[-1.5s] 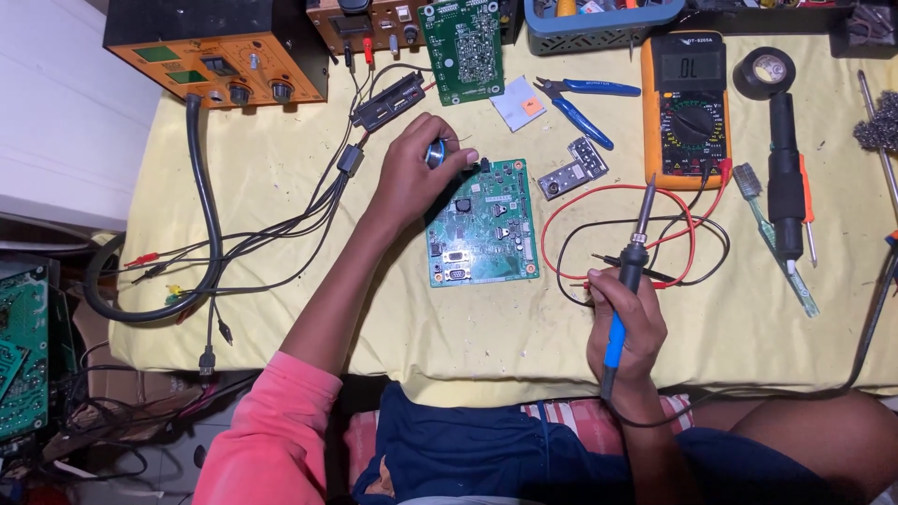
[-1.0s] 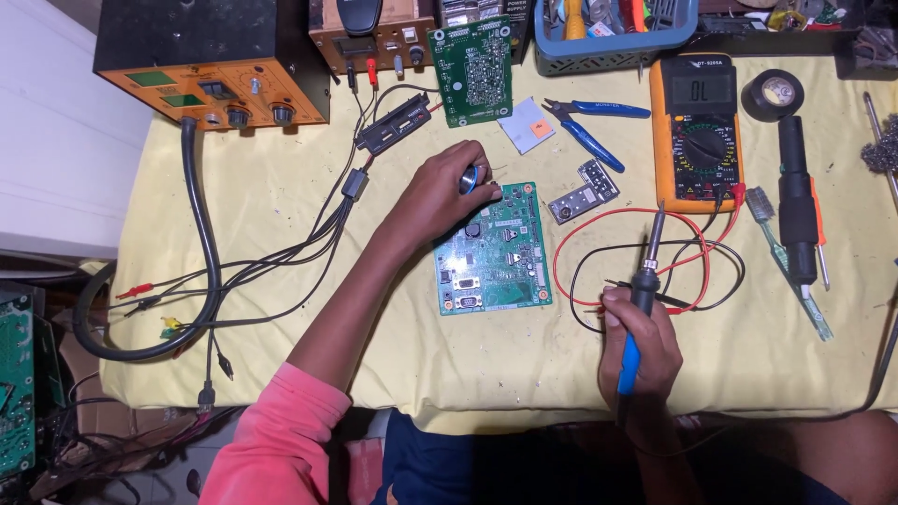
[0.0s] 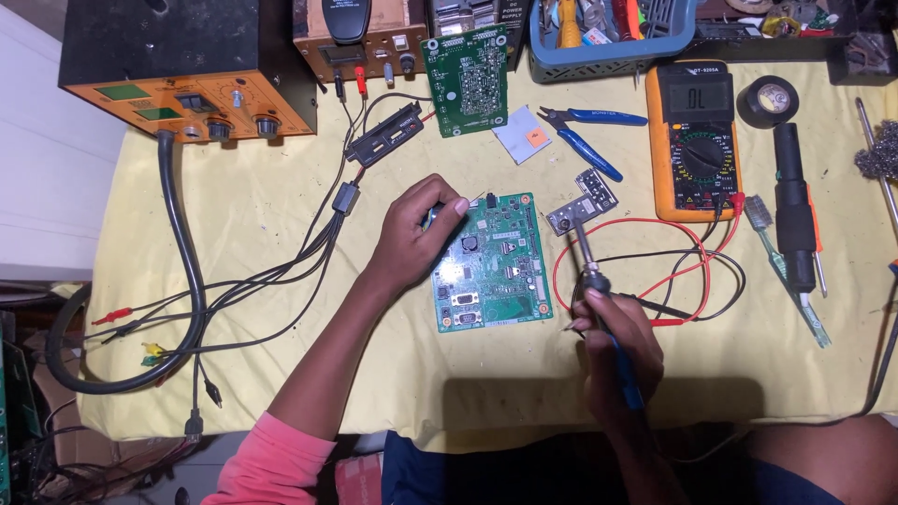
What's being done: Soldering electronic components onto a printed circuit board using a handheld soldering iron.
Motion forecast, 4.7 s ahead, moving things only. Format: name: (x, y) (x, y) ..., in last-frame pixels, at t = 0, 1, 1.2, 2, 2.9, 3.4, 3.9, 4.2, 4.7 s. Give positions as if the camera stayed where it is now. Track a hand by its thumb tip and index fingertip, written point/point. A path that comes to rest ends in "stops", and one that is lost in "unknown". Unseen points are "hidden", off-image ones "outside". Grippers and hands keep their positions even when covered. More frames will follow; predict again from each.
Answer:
blue-handled soldering iron: (605, 311) (557, 300) (573, 293) (622, 316) (628, 316) (625, 315) (590, 303) (589, 319) (581, 325)
green circuit board with connectors: (491, 264) (491, 264) (491, 264) (484, 262) (447, 226) (471, 234) (488, 236) stops
small blue solder wire spool: (432, 215) (441, 221) (437, 219) (467, 201) (394, 288) (453, 339) (454, 347) (427, 310) (442, 256)
left hand: (463, 201)/(456, 219) (469, 210)/(468, 216) (473, 210)/(455, 216) (487, 212)/(485, 196) (404, 254)/(390, 269) (455, 295)/(451, 297) (497, 341)/(494, 334) (467, 294)/(469, 302) (479, 251)/(479, 256)
right hand: (597, 325)/(587, 298) (548, 308)/(535, 294) (558, 306)/(549, 290) (609, 323)/(599, 295) (620, 320)/(607, 294) (617, 319)/(604, 293) (574, 304)/(569, 283) (583, 324)/(573, 294) (581, 333)/(583, 313)

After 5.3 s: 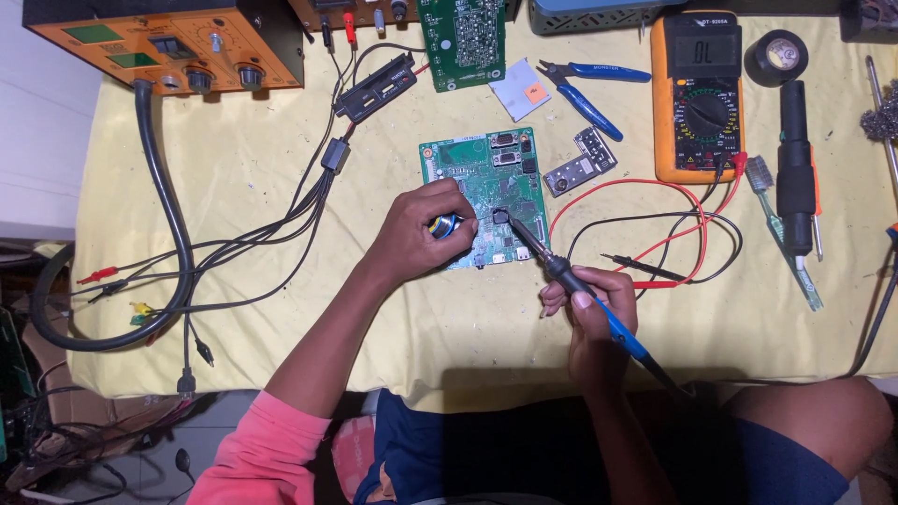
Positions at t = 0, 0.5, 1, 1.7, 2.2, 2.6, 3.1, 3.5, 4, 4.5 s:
blue-handled soldering iron: (575, 288) (565, 291) (556, 292) (553, 295) stops
small blue solder wire spool: (443, 226) (425, 208) (437, 228) (443, 237) (445, 236) (446, 235) (443, 231) stops
left hand: (476, 222)/(472, 226) (459, 200)/(453, 211) (466, 236)/(455, 239) (471, 240)/(454, 243) (473, 237)/(456, 242) (474, 237)/(457, 242) (470, 236)/(455, 239) (467, 227)/(453, 232) stops
right hand: (580, 295)/(579, 274) (565, 295)/(562, 278) (555, 294)/(550, 280) (548, 294)/(544, 282) stops

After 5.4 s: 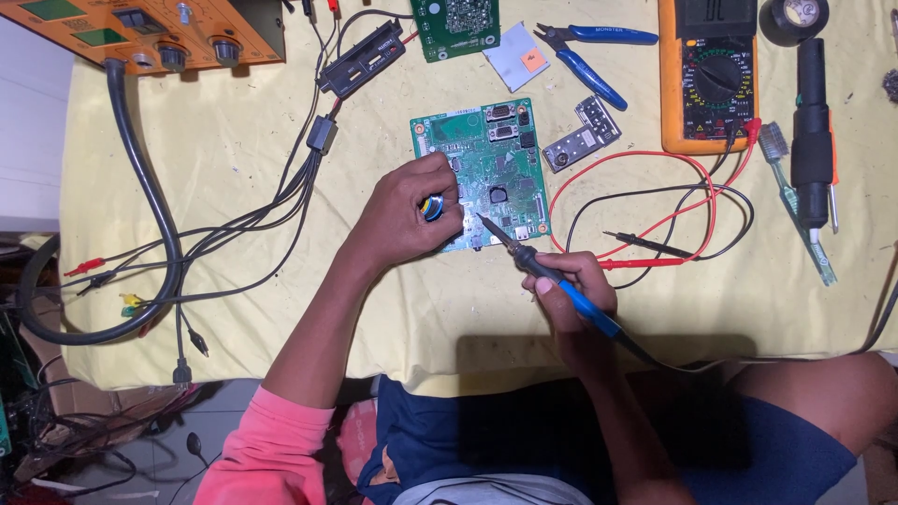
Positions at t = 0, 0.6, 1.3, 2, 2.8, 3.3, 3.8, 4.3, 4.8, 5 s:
small blue solder wire spool: (431, 208) (417, 190) (427, 163) (425, 169) stops
left hand: (460, 207)/(448, 213) (458, 177)/(447, 198) (462, 171)/(451, 152) (459, 162)/(440, 160) (458, 168)/(442, 168) stops
right hand: (542, 277)/(538, 264) (560, 276)/(556, 263) (563, 283)/(559, 266) (566, 283)/(564, 265) (547, 280)/(545, 267) stops

